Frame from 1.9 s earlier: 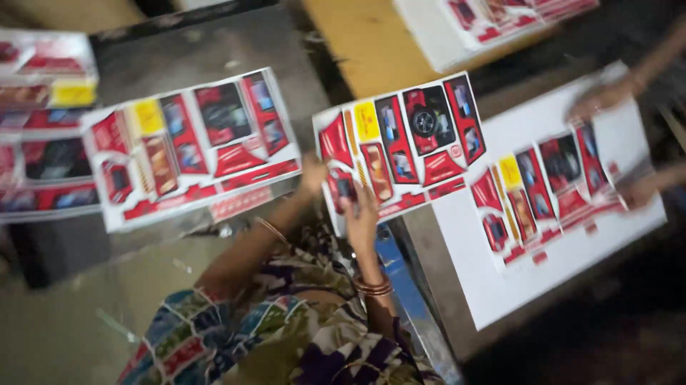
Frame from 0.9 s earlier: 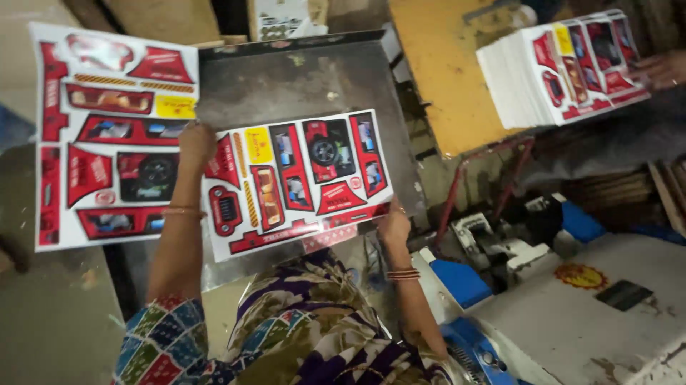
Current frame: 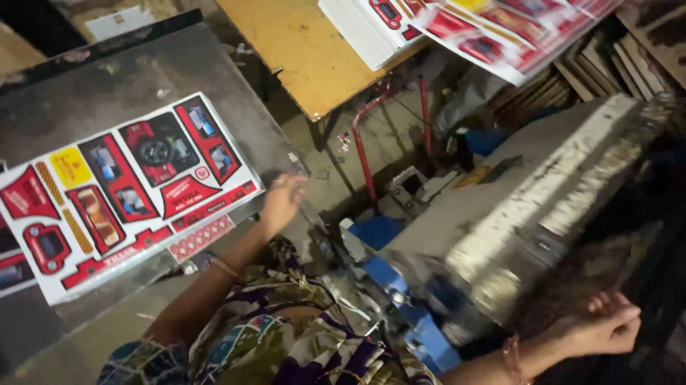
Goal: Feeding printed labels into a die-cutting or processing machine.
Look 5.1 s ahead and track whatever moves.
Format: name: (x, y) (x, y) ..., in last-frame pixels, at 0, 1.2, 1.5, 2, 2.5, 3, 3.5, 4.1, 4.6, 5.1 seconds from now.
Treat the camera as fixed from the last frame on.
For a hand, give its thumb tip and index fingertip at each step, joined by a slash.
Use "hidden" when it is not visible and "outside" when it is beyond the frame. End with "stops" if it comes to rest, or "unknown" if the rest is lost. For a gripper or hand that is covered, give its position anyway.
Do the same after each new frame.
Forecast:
red car sticker sheet: hidden (151, 202) (173, 200) (143, 202) (143, 213) (143, 213) hidden hidden hidden hidden
red car sticker sheet: (504, 24) hidden hidden hidden hidden (385, 177) (161, 202) (175, 203) (159, 209) (159, 209)
red car sticker sheet: hidden (418, 18) (418, 18) (418, 18) (418, 18) (418, 18) hidden hidden hidden (575, 260)
left hand: (303, 192)/(306, 181) (55, 190)/(46, 196) (86, 174)/(79, 165) (128, 178)/(115, 165) (314, 201)/(313, 189) (330, 185)/(331, 188) (66, 217)/(60, 219) (71, 182)/(68, 180) (226, 191)/(223, 177) (355, 237)/(357, 226)
right hand: (616, 298)/(595, 291) (238, 229)/(248, 198) (268, 223)/(280, 189) (305, 228)/(314, 212) (585, 299)/(589, 292) (327, 217)/(332, 202) (227, 240)/(228, 216) (255, 228)/(274, 194) (383, 260)/(382, 259) (592, 286)/(584, 282)

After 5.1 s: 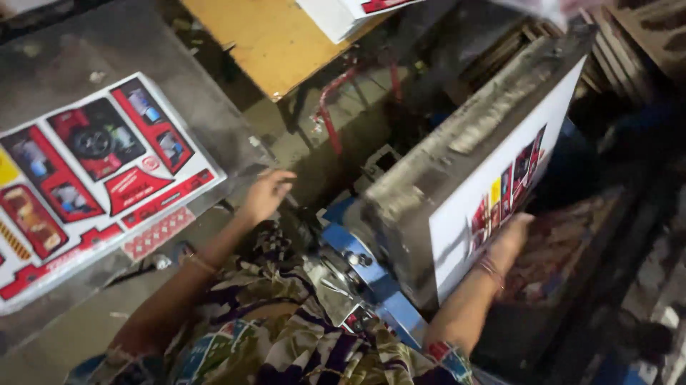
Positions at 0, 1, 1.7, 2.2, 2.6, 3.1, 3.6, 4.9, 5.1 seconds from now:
red car sticker sheet: (507, 195) (21, 199) (39, 183) (39, 196) (39, 196) (39, 196) hidden hidden hidden
red car sticker sheet: outside outside hidden hidden (467, 181) (190, 143) (133, 195) (141, 169) (140, 172)
left hand: (288, 188)/(289, 177) outside outside (197, 164)/(194, 148) (293, 208)/(298, 199) (39, 175)/(38, 171) outside outside outside
right hand: (523, 217)/(517, 216) (144, 215)/(161, 176) (198, 205)/(216, 173) (504, 282)/(487, 270) (412, 194)/(437, 198) (205, 196)/(210, 180) (179, 210)/(180, 158) (183, 137)/(193, 142) (185, 138)/(194, 143)

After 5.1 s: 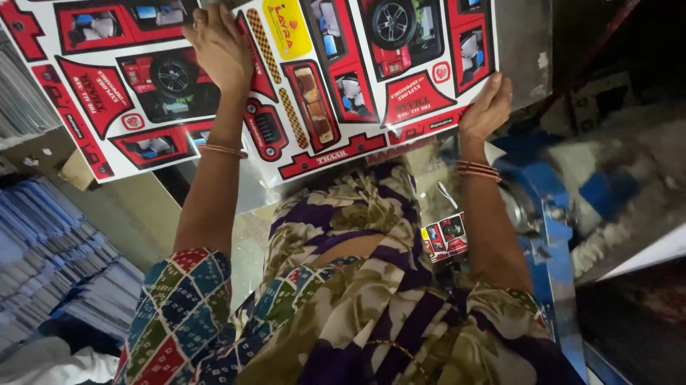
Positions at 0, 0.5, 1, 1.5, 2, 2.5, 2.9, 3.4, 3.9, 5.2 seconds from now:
red car sticker sheet: (364, 70) (367, 73) (358, 72) (322, 64) (276, 71) (276, 71) (276, 71) hidden hidden hidden
red car sticker sheet: hidden hidden hidden hidden hidden outside (489, 130) (326, 127) (335, 110) (321, 118)
red car sticker sheet: hidden hidden hidden hidden hidden outside outside hidden hidden (683, 214)
left hand: (224, 9)/(223, 6) (226, 12)/(220, 6) (233, 11)/(220, 2) (221, 23)/(192, 13) (465, 168)/(456, 149) (571, 255)/(574, 241) (363, 99)/(361, 89) (202, 57)/(184, 38) (229, 32)/(226, 31) (513, 175)/(518, 164)
right hand: (500, 74)/(491, 78) (499, 78)/(494, 80) (501, 71)/(492, 81) (495, 144)/(508, 133) outside (661, 270)/outside (482, 214)/(494, 194) (397, 186)/(443, 138) (445, 173)/(476, 143) (546, 244)/(580, 224)

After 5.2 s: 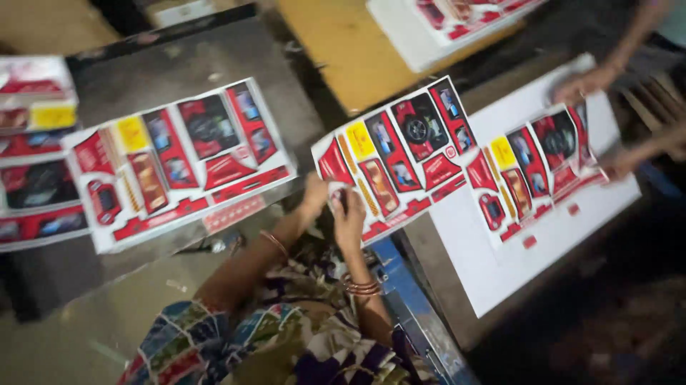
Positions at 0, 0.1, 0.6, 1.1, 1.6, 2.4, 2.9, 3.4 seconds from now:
red car sticker sheet: (397, 160) (345, 145) (171, 160) (171, 162) (174, 165) (174, 165) hidden hidden
red car sticker sheet: (536, 171) (536, 171) (536, 171) hidden hidden (424, 171) (136, 150) (133, 149)
left hand: (329, 178)/(332, 172) (269, 160)/(270, 153) (90, 154)/(74, 148) (86, 130)/(87, 134) (284, 160)/(285, 146) (351, 189)/(351, 184) (79, 167)/(79, 168) (97, 134)/(102, 136)
right hand: (335, 200)/(353, 184) (323, 194)/(334, 180) (251, 190)/(261, 165) (272, 197)/(291, 159) (418, 247)/(417, 246) (348, 212)/(367, 193) (234, 191)/(244, 170) (274, 191)/(289, 160)

